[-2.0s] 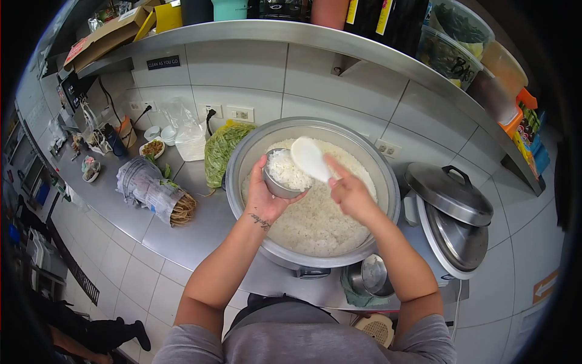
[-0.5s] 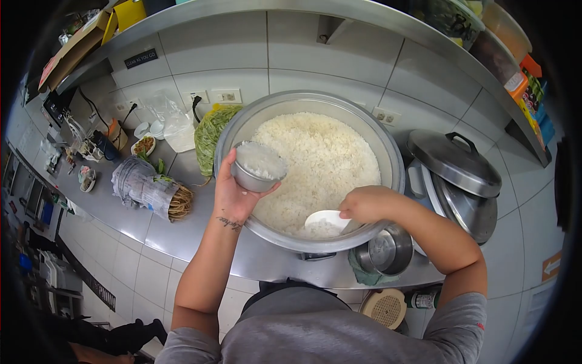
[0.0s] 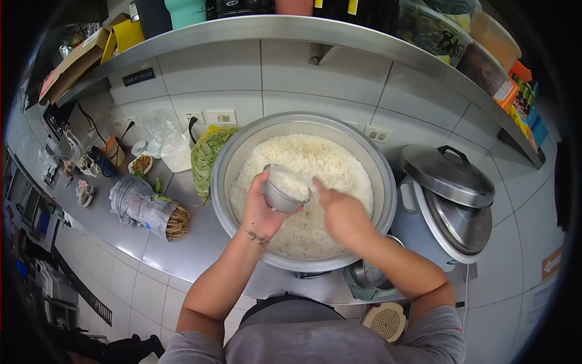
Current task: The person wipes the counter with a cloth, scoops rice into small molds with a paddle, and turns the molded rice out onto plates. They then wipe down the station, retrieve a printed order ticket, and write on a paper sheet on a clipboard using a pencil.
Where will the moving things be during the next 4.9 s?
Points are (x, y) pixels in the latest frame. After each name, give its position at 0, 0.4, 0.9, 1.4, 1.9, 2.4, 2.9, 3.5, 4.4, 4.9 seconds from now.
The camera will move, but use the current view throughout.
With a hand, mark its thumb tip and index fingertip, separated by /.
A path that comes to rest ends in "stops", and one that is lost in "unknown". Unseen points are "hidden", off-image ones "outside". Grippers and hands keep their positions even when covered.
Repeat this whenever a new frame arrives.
white plastic rice paddle: (308, 186) (293, 191) (288, 185) (392, 167) (388, 270) (388, 314) stops
small round metal rice mold: (286, 189) (283, 192) (276, 183) (264, 165) (280, 198) (284, 335) outside hidden hidden hidden
left hand: (265, 170)/(281, 169) (270, 177)/(278, 170) (265, 167)/(273, 162) (240, 145)/(264, 145) (233, 187)/(287, 177) (238, 346)/(275, 312) outside unknown
right hand: (330, 200)/(320, 174) (321, 205)/(304, 193) (316, 197)/(299, 185) (396, 207)/(397, 189) (358, 269)/(359, 256) (305, 343)/(303, 339) (315, 336)/(310, 328) outside unknown

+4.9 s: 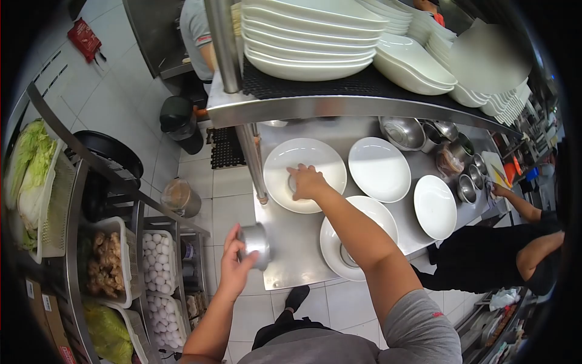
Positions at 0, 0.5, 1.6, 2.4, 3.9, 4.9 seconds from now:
small round metal rice mold: (254, 247) (329, 242) hidden hidden hidden hidden
left hand: (256, 252)/(250, 247) (301, 230)/(330, 225) unknown
right hand: (297, 196)/(292, 170) (350, 260)/(357, 218) unknown

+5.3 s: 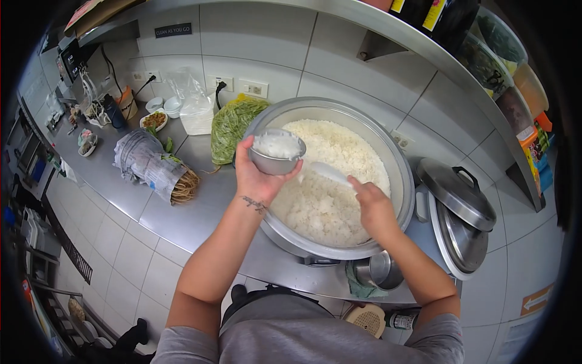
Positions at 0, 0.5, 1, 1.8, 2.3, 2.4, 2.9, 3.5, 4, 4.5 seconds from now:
white plastic rice paddle: (332, 175) (315, 226) (341, 192) (334, 152) (338, 151) (331, 153) (321, 157) (321, 165) (340, 185) (338, 205)
small round metal rice mold: (276, 153) (283, 154) (288, 164) (306, 172) (298, 171) (298, 171) (303, 172) (297, 172) (295, 170) (288, 160)
left hand: (252, 135)/(276, 133) (261, 140)/(282, 136) (277, 143)/(286, 144) (288, 151)/(306, 155) (276, 149)/(298, 152) (276, 149)/(299, 151) (286, 149)/(305, 154) (286, 151)/(297, 153) (284, 150)/(295, 151) (261, 153)/(285, 141)
right hand: (363, 200)/(353, 176) (332, 226)/(340, 226) (355, 194)/(357, 201) (343, 189)/(341, 165) (348, 185)/(349, 162) (347, 182)/(344, 163) (336, 182)/(325, 173) (334, 183)/(324, 171) (354, 212)/(344, 202) (361, 207)/(348, 197)

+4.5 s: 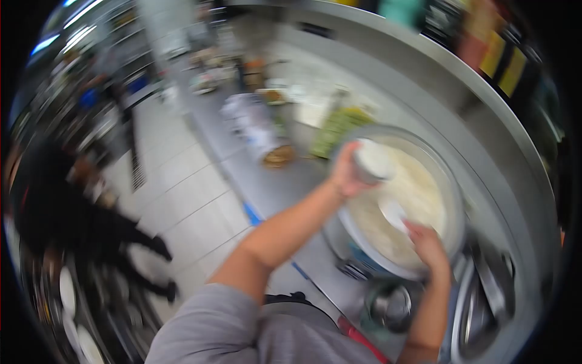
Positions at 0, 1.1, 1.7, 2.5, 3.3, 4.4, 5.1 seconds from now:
white plastic rice paddle: (395, 215) (108, 286) (113, 281) (133, 276) (392, 328) (427, 351) (430, 356)
small round metal rice mold: (372, 162) (68, 347) (63, 334) (65, 332) hidden hidden hidden
small round metal rice mold: (397, 303) hidden hidden hidden hidden (435, 324) (415, 313)
left hand: (356, 141)/(376, 145) (75, 353)/(72, 343) (71, 332)/(65, 333) (63, 288)/(64, 289) (206, 275)/(207, 274) (419, 311)/(438, 313) (408, 300)/(419, 290)
right hand: (412, 230)/(405, 218) (112, 292)/(112, 285) (113, 289)/(117, 281) (134, 287)/(138, 278) (369, 333)/(373, 332) (415, 348)/(414, 346) (420, 351)/(418, 351)

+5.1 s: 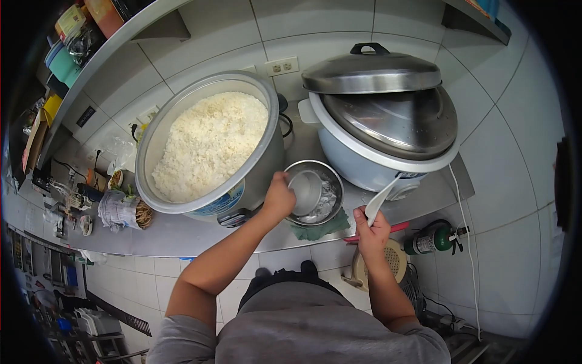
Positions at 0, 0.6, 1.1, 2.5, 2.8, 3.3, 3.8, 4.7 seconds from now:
white plastic rice paddle: (378, 201) (235, 97) (178, 170) (146, 118) (191, 151) (181, 189) (199, 179) (147, 137)
small round metal rice mold: (304, 192) (175, 143) (129, 147) (149, 150) (146, 149) (136, 147) (126, 148) (153, 149)
left hand: (290, 189)/(290, 171) (155, 151)/(173, 143) (126, 154)/(129, 148) (143, 153)/(154, 147) (140, 153)/(151, 146) (125, 152)/(140, 142) (113, 152)/(127, 138) (135, 142)/(153, 137)
right hand: (356, 211)/(358, 212) (251, 113)/(252, 103) (183, 164)/(188, 164) (158, 127)/(153, 114) (197, 145)/(200, 144) (183, 187)/(189, 184) (201, 172)/(205, 172) (158, 145)/(151, 134)

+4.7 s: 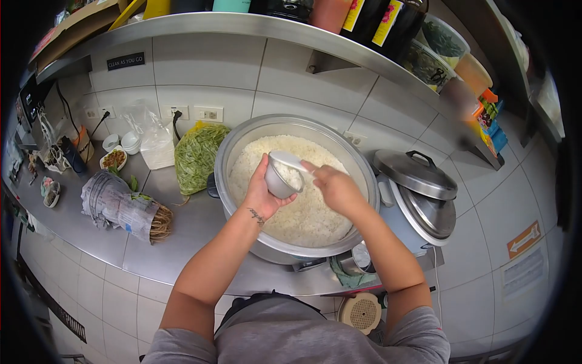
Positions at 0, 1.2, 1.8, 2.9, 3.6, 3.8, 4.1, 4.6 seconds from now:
white plastic rice paddle: (290, 161) (296, 172) (321, 165) (338, 165) (368, 254) stops
small round metal rice mold: (284, 176) (283, 178) (287, 175) (284, 177) (281, 209) (284, 264) (274, 329) outside
steel lid with black handle: (416, 174) (416, 174) (416, 174) (416, 174) (416, 174) (407, 171) (410, 173) (352, 180)
left hand: (261, 154)/(283, 162) (264, 156)/(289, 162) (262, 155)/(289, 158) (265, 158)/(285, 163) (258, 203)/(279, 188) (254, 275)/(275, 244) (243, 344)/(261, 314) outside
right hand: (318, 182)/(307, 164) (312, 197)/(309, 175) (331, 185)/(327, 166) (365, 187)/(356, 178) (436, 158)/(440, 150) (418, 157)/(423, 153) (429, 159)/(432, 155) (387, 149)/(382, 127)

